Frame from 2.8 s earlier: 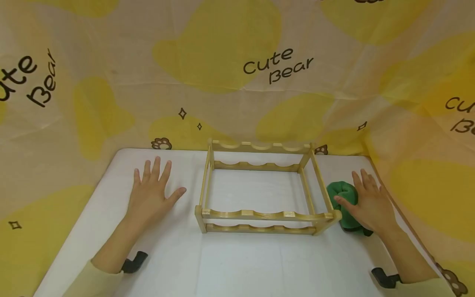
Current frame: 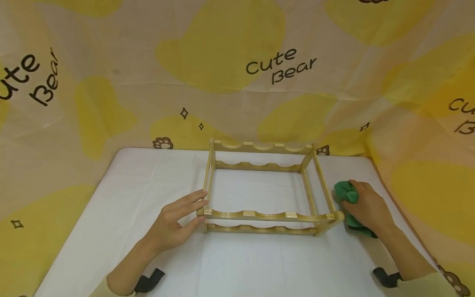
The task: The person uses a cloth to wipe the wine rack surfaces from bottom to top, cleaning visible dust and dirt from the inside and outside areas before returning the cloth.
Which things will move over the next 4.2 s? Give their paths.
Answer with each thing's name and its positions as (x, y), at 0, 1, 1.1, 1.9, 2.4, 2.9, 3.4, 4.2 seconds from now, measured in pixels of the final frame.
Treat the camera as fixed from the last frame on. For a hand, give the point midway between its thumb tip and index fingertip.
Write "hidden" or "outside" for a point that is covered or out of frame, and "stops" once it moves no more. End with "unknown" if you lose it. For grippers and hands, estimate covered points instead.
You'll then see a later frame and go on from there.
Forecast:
green cloth: (350, 205) (367, 203) (367, 205) (353, 230) (329, 245) (313, 249) (310, 248) (292, 248)
right hand: (345, 193) (361, 194) (359, 194) (347, 223) (325, 245) (306, 247) (303, 245) (285, 247)

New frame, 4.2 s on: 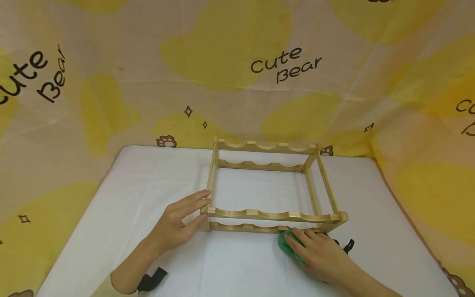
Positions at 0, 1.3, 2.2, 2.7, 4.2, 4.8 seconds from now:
green cloth: (295, 247) (256, 242) (234, 238) (248, 236) (314, 246) (334, 245)
right hand: (287, 246) (241, 245) (220, 241) (233, 240) (309, 249) (334, 249)

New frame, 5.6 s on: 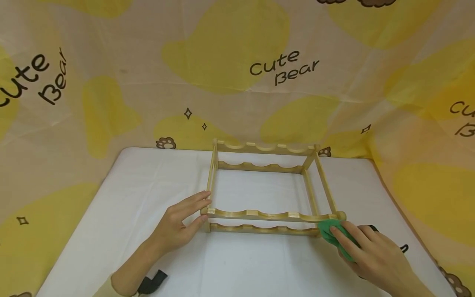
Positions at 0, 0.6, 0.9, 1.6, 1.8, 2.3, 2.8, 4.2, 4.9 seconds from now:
green cloth: (338, 237) (312, 233) (299, 232) (259, 228) (249, 227) (225, 225) (239, 227) (313, 234) (327, 221)
right hand: (334, 241) (310, 236) (296, 236) (255, 232) (244, 231) (221, 229) (234, 230) (310, 238) (324, 222)

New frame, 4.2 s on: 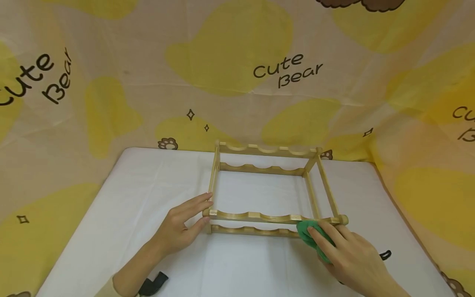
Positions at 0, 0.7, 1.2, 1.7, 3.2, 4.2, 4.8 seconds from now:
green cloth: (315, 238) (331, 225) (322, 180) (296, 150) (244, 172) (259, 174) (263, 174)
right hand: (313, 241) (328, 226) (320, 181) (291, 153) (234, 173) (247, 177) (250, 177)

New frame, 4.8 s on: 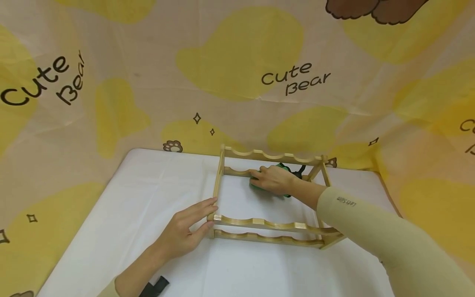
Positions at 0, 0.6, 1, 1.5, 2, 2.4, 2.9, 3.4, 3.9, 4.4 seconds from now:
green cloth: (267, 180) (248, 179) (254, 179) (261, 180) (243, 163) (250, 160) (281, 161) (293, 162) (265, 156) (267, 155)
right hand: (255, 181) (236, 180) (242, 181) (249, 180) (229, 169) (237, 164) (270, 167) (283, 168) (254, 161) (256, 160)

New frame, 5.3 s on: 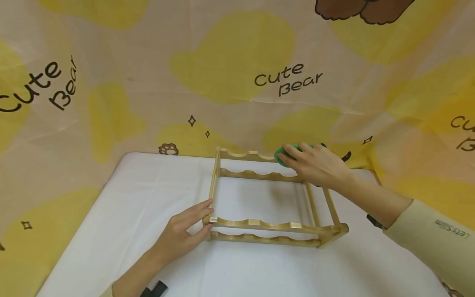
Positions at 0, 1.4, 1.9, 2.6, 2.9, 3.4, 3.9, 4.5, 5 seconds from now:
green cloth: (293, 155) (371, 193) (371, 203) (372, 206) stops
left hand: (210, 219) (201, 212) (200, 199) (200, 190) (204, 181) (207, 173) (211, 167) (211, 174) (252, 232)
right hand: (287, 162) (362, 181) (363, 189) (364, 191) (364, 191) stops

